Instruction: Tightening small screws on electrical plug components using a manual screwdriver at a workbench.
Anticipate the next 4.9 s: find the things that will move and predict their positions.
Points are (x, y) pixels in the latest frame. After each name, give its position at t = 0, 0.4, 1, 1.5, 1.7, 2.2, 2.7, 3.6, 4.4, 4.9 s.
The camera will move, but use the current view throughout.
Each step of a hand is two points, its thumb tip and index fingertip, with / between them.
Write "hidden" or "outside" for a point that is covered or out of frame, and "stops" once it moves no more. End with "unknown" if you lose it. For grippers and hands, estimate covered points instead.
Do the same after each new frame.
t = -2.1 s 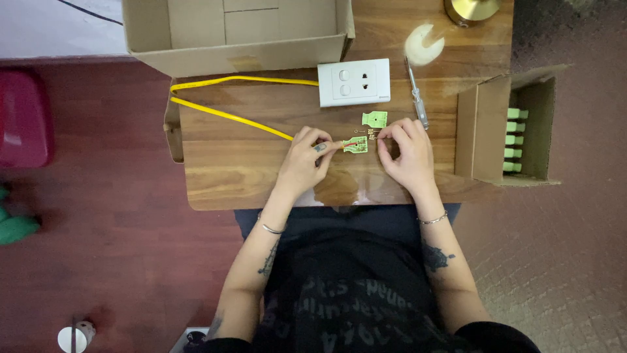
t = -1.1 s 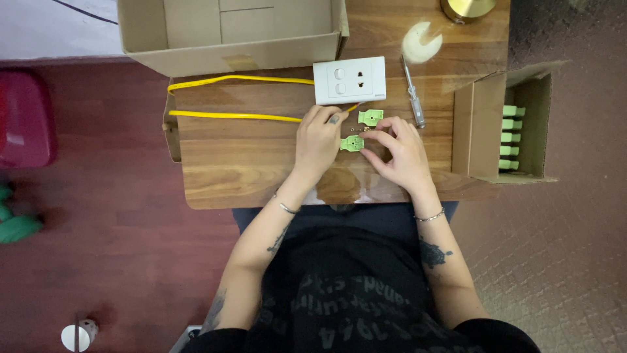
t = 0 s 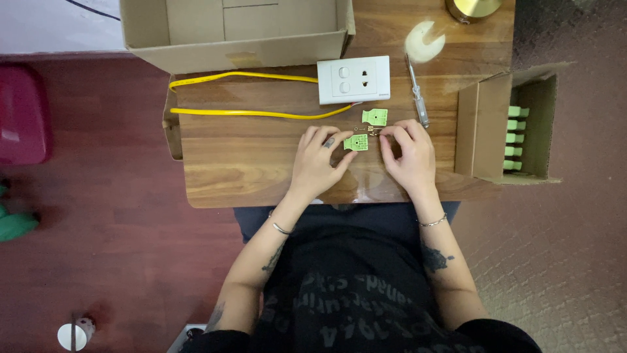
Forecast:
green plug cover: (374, 117) (374, 117) (374, 117) (374, 117) (374, 117) (374, 117) (377, 116) (377, 122) (355, 142) hidden
metal plug prong: (374, 134) (373, 139) (369, 145) (370, 145) (370, 145) (371, 144) (369, 147) (369, 145) hidden hidden
right hand: (382, 137)/(382, 136) (379, 140)/(380, 140) (372, 144)/(372, 140) (380, 131)/(379, 131) (373, 136)/(373, 135) (376, 131)/(372, 128) (382, 122)/(380, 109) (376, 131)/(382, 112) (358, 151)/(356, 135) (361, 147)/(361, 137)

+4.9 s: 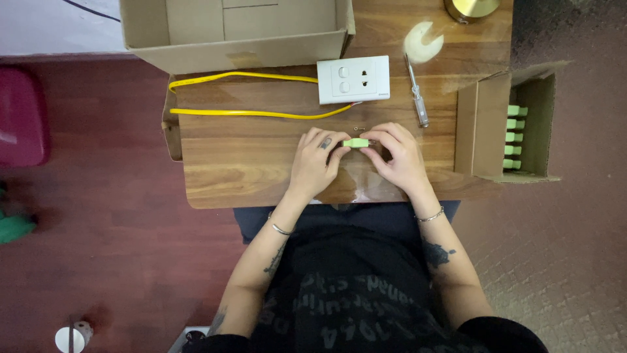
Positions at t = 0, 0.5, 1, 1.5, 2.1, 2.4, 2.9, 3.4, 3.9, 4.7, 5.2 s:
green plug body: (357, 143) (354, 141) (353, 142) (353, 142) (357, 140) (356, 141) (356, 141) (356, 142) (353, 142) (346, 125) (347, 126)
left hand: (348, 148)/(350, 141) (347, 148)/(349, 139) (334, 137)/(339, 135) (336, 134)/(335, 133) (352, 146)/(353, 143) (351, 147)/(352, 142) (348, 153)/(349, 146) (351, 153)/(348, 145) (342, 150)/(349, 145) (341, 130)/(344, 122) (341, 133)/(343, 125)
right hand: (361, 147)/(361, 137) (362, 148)/(364, 139) (360, 146)/(363, 132) (361, 145)/(363, 132) (360, 146)/(363, 133) (360, 146)/(363, 132) (360, 146)/(363, 133) (360, 146)/(363, 133) (379, 130)/(371, 126) (365, 130)/(366, 130) (358, 130)/(361, 130)

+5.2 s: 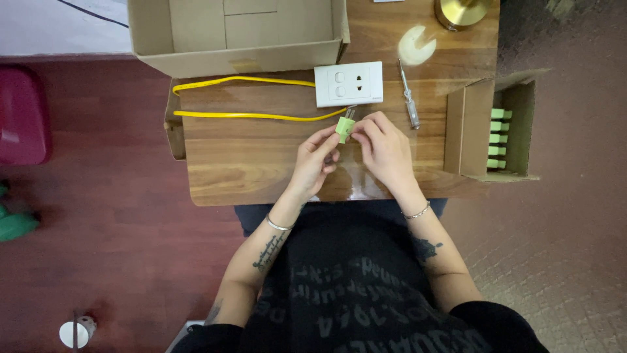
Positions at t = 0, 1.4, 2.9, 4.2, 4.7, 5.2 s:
clear-handled screwdriver: (409, 97) (409, 97) (382, 140) (372, 139) stops
right hand: (354, 132)/(356, 132) (353, 131)/(361, 127) (392, 154)/(392, 143) (378, 150)/(381, 136) (383, 145)/(383, 135) (383, 145)/(384, 130)

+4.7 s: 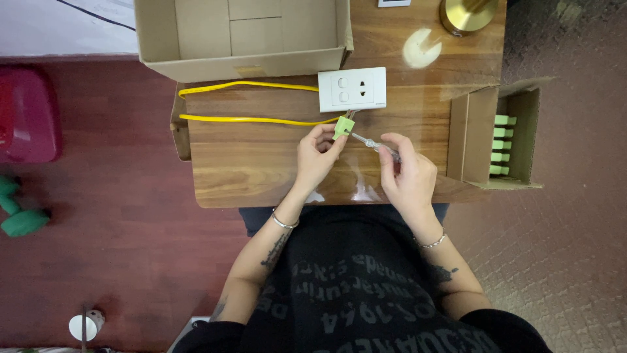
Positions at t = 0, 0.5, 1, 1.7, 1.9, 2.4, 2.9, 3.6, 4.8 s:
right hand: (385, 152)/(385, 141) (384, 152)/(386, 137) (384, 154)/(384, 142) (379, 157)/(378, 141) (379, 156)/(379, 140) (378, 154)/(379, 140) (379, 150)/(382, 151) (380, 153)/(383, 151) (367, 152)/(383, 161)

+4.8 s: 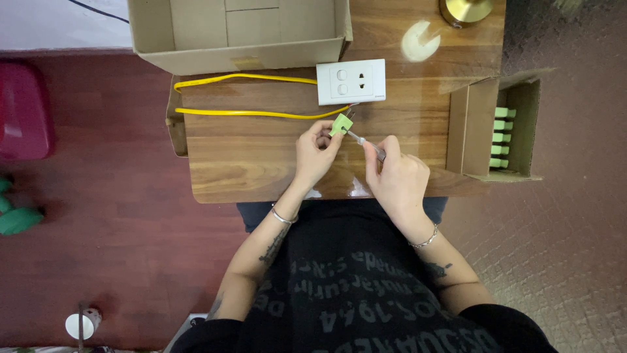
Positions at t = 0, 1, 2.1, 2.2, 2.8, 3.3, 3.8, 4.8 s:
green plug body: (341, 125) (342, 126) (340, 121) (340, 121) (386, 123) (524, 115) (518, 109) (507, 98)
clear-handled screwdriver: (365, 143) (366, 145) (414, 114) (409, 110) (398, 105) stops
left hand: (338, 135)/(338, 125) (339, 135)/(339, 126) (338, 130)/(338, 123) (338, 130)/(338, 122) (387, 134)/(383, 118) (516, 122)/(523, 114) (497, 99)/(512, 103) outside
right hand: (365, 146)/(381, 155) (366, 149)/(379, 151) (414, 125)/(423, 128) (409, 123)/(418, 123) (400, 112)/(411, 111) (409, 115)/(418, 109) (415, 107)/(416, 106) (416, 103)/(418, 101)

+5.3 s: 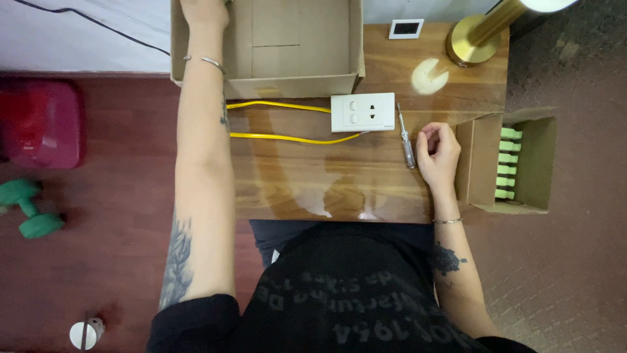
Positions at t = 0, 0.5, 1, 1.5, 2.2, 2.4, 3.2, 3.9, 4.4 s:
clear-handled screwdriver: (405, 137) (405, 137) (402, 133) (417, 141) (382, 150) (381, 150) (374, 154) stops
green two-pin plug: hidden hidden (350, 143) (365, 156) (365, 158) (363, 157) stops
right hand: (422, 134)/(424, 131) (421, 132)/(422, 131) (403, 146)/(414, 143) (420, 147)/(431, 149) (381, 147)/(387, 140) (378, 146)/(388, 142) (367, 153)/(373, 149) (369, 151)/(368, 146) (360, 158)/(368, 147)

